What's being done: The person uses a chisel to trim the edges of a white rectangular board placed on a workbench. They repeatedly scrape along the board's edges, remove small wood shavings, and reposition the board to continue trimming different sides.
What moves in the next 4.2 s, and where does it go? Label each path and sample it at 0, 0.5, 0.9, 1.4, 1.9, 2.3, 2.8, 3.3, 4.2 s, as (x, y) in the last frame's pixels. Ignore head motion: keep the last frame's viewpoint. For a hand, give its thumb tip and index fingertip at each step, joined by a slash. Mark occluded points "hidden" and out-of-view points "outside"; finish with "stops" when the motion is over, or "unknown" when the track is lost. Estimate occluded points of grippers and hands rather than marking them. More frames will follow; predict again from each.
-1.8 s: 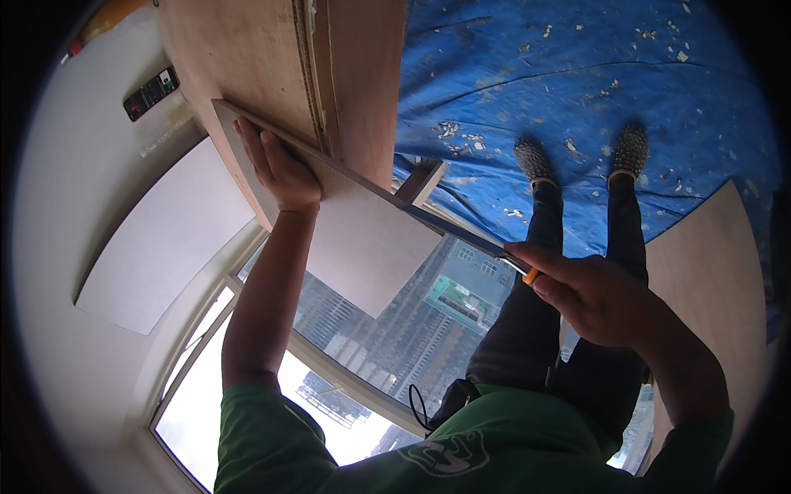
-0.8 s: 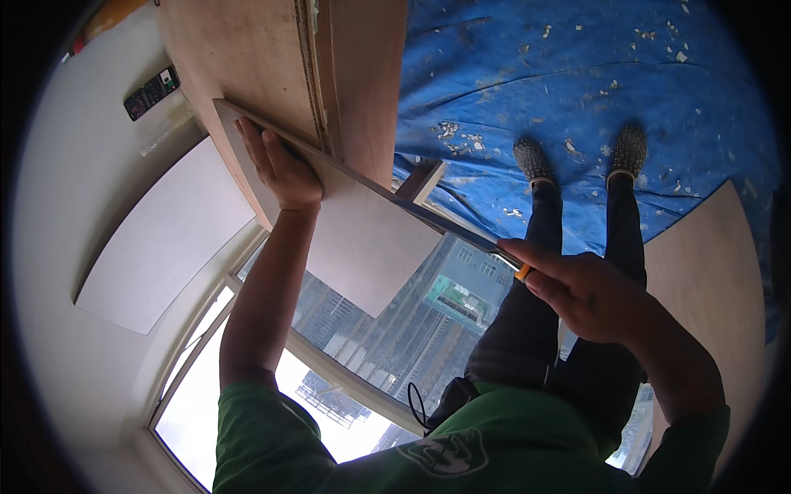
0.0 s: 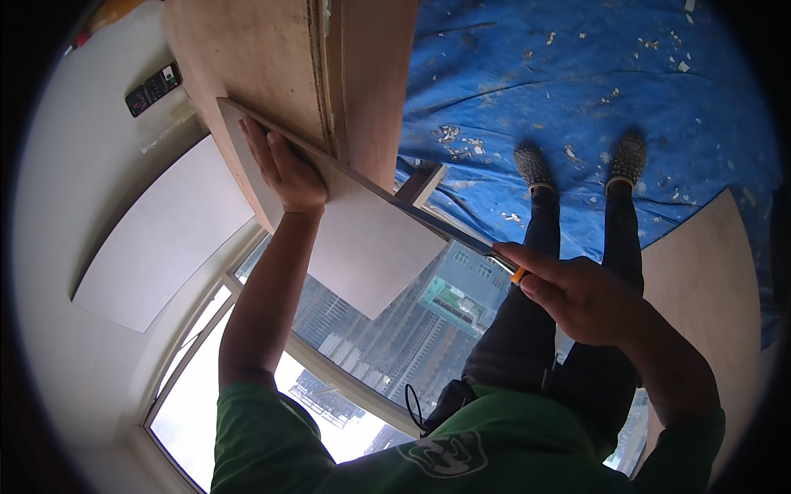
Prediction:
chisel with orange and black handle: (509, 268) (499, 252) (510, 262) (497, 250) (474, 231) (467, 219) (634, 232) (623, 249) (656, 260)
right hand: (529, 287)/(502, 245) (521, 276)/(495, 236) (517, 270)/(492, 232) (516, 267)/(492, 231) (501, 258)/(476, 224) (483, 231)/(464, 200) (638, 245)/(636, 222) (623, 265)/(626, 237) (652, 282)/(659, 251)

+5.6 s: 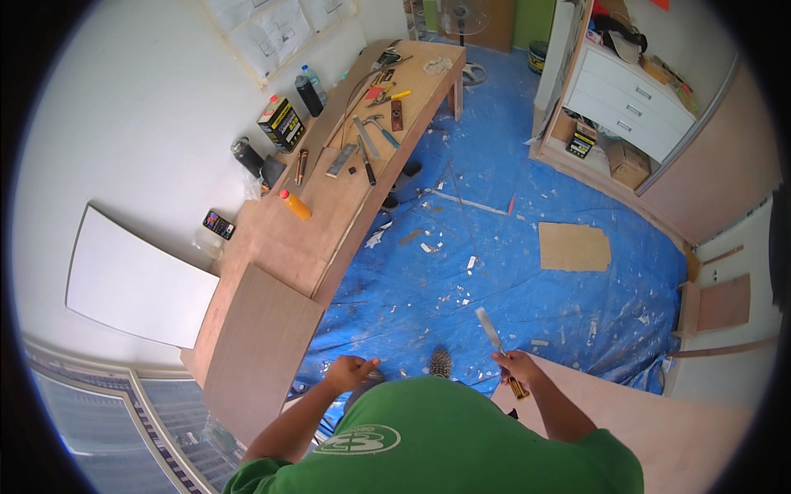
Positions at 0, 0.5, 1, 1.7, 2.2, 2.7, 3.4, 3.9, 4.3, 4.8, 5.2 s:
chisel with orange and black handle: (501, 352) (515, 354) (485, 262) (462, 124) (477, 72) (471, 58) (474, 58) (476, 62) (475, 63) (442, 69) (389, 91)
small black chisel cap: (352, 170) (352, 170) (352, 170) (354, 179) (424, 76) (432, 50) (441, 48) (448, 50) (448, 53) (420, 65) (363, 85)
left hand: (376, 362)/(364, 379) (390, 336)/(396, 318) (363, 205)/(360, 202) (354, 195)/(353, 185) (419, 96)/(415, 91) (431, 80)/(418, 70) (443, 87)/(426, 74) (449, 96)/(433, 78) (450, 99)/(434, 84) (446, 113)/(449, 117) (397, 121)/(400, 129)
right hand: (492, 360)/(500, 366) (511, 359)/(515, 368) (504, 301)/(509, 306) (489, 181)/(489, 196) (482, 124)/(481, 136) (474, 117)/(469, 101) (475, 114)/(472, 97) (476, 117)/(471, 103) (472, 117)/(470, 107) (452, 131)/(450, 125) (434, 166)/(434, 164)

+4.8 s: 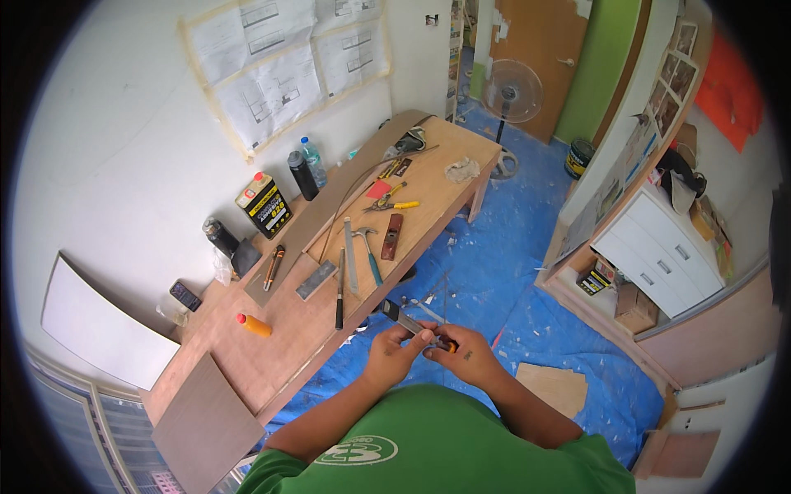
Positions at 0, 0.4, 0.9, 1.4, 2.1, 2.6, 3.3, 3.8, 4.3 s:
chisel with orange and black handle: (420, 330) (342, 324) (362, 302) (420, 245) (433, 220) (424, 218) (415, 223) (415, 223) hidden
small black chisel cap: (391, 309) (312, 296) (344, 264) (415, 212) (434, 195) (427, 191) (426, 200) (426, 200) hidden
left hand: (425, 333)/(430, 329) (361, 322)/(367, 322) (295, 355)/(299, 348) (273, 345)/(276, 342) (293, 323)/(294, 325) (306, 311)/(307, 315) (301, 364)/(301, 361) (308, 475)/(312, 460) outside
right hand: (424, 355)/(429, 337) (394, 375)/(400, 361) (396, 342)/(404, 343) (423, 281)/(428, 281) (432, 240)/(439, 243) (424, 235)/(431, 236) (419, 263)/(424, 263) (351, 335)/(357, 332) (290, 410)/(297, 408)

